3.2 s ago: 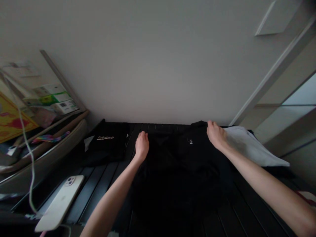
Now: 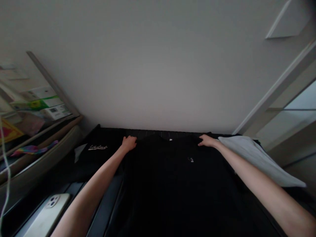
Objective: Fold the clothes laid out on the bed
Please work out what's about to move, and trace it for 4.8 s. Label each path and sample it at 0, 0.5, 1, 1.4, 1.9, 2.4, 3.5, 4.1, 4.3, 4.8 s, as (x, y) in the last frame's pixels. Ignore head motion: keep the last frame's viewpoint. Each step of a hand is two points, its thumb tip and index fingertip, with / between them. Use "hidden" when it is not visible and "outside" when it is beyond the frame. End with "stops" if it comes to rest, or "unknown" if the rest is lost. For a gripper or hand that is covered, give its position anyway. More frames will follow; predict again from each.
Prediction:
black T-shirt with tiny chest emblem: (175, 181) (168, 179) (169, 190) (185, 195) (184, 198) (192, 210) (205, 227) (197, 188) (196, 188) (190, 200)
left hand: (136, 142)/(136, 139) (129, 138)/(124, 131) (136, 129)/(137, 126) (173, 151)/(169, 140) (135, 196)/(135, 189) outside outside outside/(177, 211) stops
right hand: (200, 141)/(199, 137) (188, 142)/(187, 134) (172, 167)/(172, 155) (181, 165)/(182, 153) (170, 151)/(173, 143) (174, 142)/(179, 135) (192, 157)/(189, 157) (226, 155)/(226, 150) (228, 148)/(229, 144) (172, 155)/(161, 151)

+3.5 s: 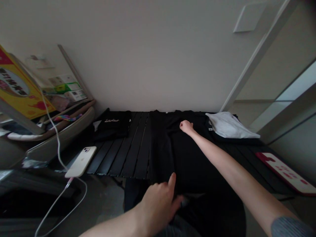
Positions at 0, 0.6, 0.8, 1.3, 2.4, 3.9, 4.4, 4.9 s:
black T-shirt with tiny chest emblem: (187, 155) (187, 149) (186, 148) (179, 146) (177, 149) (175, 163) (172, 152) (172, 138)
left hand: (179, 198)/(175, 174) (175, 163)/(169, 148) (175, 163)/(169, 148) (175, 163)/(169, 148) (174, 163)/(169, 148) (160, 195)/(173, 190) (157, 157)/(157, 147) (155, 118)/(147, 111)
right hand: (182, 125)/(180, 126) (207, 122)/(208, 120) (209, 116)/(210, 114) (167, 120)/(159, 118) (169, 125)/(169, 123) (211, 200)/(191, 195) (195, 154)/(190, 151) (180, 116)/(186, 108)

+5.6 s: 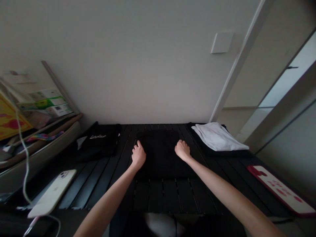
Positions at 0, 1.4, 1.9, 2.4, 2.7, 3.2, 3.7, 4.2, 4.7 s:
black T-shirt with tiny chest emblem: (161, 155) (218, 139) stops
black Sunday Funday T-shirt: (100, 138) (100, 138) (103, 137) (169, 149) (170, 157) (176, 160) (161, 170) (165, 167) (174, 181)
left hand: (141, 152)/(138, 142) (130, 141)/(128, 135) (110, 138)/(111, 137) (149, 128)/(149, 131) (147, 141)/(148, 138) (164, 159)/(168, 155) (157, 145)/(160, 147) (140, 159)/(145, 155) (135, 148)/(134, 150)
right hand: (177, 146)/(180, 143) (173, 149)/(174, 142) (173, 148)/(174, 142) (176, 149)/(174, 139) (179, 145)/(176, 143) (187, 145)/(183, 137) (169, 172)/(163, 157) (188, 142)/(182, 139) (198, 128)/(195, 129)

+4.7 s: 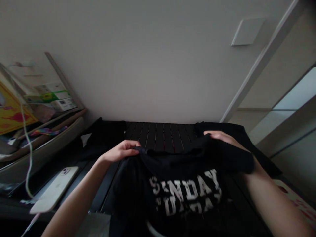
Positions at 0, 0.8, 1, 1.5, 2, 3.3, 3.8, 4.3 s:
black Sunday Funday T-shirt: (180, 191) (164, 147) (162, 157) (165, 159) (164, 155) (166, 161) (172, 162) (168, 164)
left hand: (139, 151)/(138, 153) (148, 160)/(154, 152) (136, 174)/(146, 172) (141, 146)/(138, 141) (137, 144)/(134, 139) (149, 131)/(147, 127) (164, 161)/(163, 148) (156, 160)/(155, 149)
right hand: (211, 133)/(206, 133) (181, 165)/(171, 158) (186, 186)/(171, 178) (194, 143)/(192, 142) (160, 180)/(154, 166) (167, 175)/(166, 164) (187, 142)/(195, 145) (171, 133)/(170, 131)

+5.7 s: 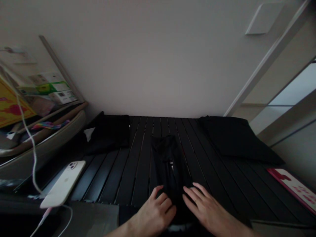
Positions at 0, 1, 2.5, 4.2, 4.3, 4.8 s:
black Sunday Funday T-shirt: (170, 172) (168, 162) (232, 131) hidden hidden hidden
black T-shirt with small white chest logo: (109, 132) (109, 132) (109, 132) hidden (225, 132) (197, 143)
light grey cloth: (89, 133) (89, 133) (89, 133) (151, 151) (149, 150) (95, 148)
white patterned cloth: hidden hidden hidden (189, 159) (186, 157) (126, 135)
left hand: (171, 215)/(178, 210) (158, 157)/(155, 148) (165, 140)/(167, 135) (191, 163)/(187, 144) (187, 161)/(185, 148) (128, 139)/(122, 135)
right hand: (195, 213)/(180, 198) (176, 155)/(177, 147) (193, 152)/(192, 144) unknown

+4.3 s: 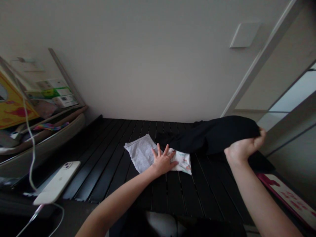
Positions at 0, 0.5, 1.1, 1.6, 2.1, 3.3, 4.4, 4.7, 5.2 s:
black T-shirt with small white chest logo: (212, 136) (189, 147) (176, 147) (162, 172) (159, 162) (162, 170) (165, 169) (167, 170) (159, 171)
light grey cloth: (141, 153) (91, 149) (85, 148) stops
white patterned cloth: (179, 161) (122, 138) (114, 135) stops
left hand: (178, 165)/(176, 151) (123, 141)/(118, 137) (149, 141)/(150, 137) (154, 148)/(154, 139) (131, 141)/(131, 139) (176, 143)/(180, 136) (148, 128)/(146, 124) (156, 134)/(155, 131) (121, 127)/(121, 124)
right hand: (253, 131)/(254, 128) (207, 133)/(204, 130) (179, 168)/(172, 167) (177, 158)/(174, 154) (177, 175)/(175, 174) (177, 149)/(177, 152) (179, 131)/(179, 128) (179, 130)/(179, 127) (182, 130)/(182, 127)

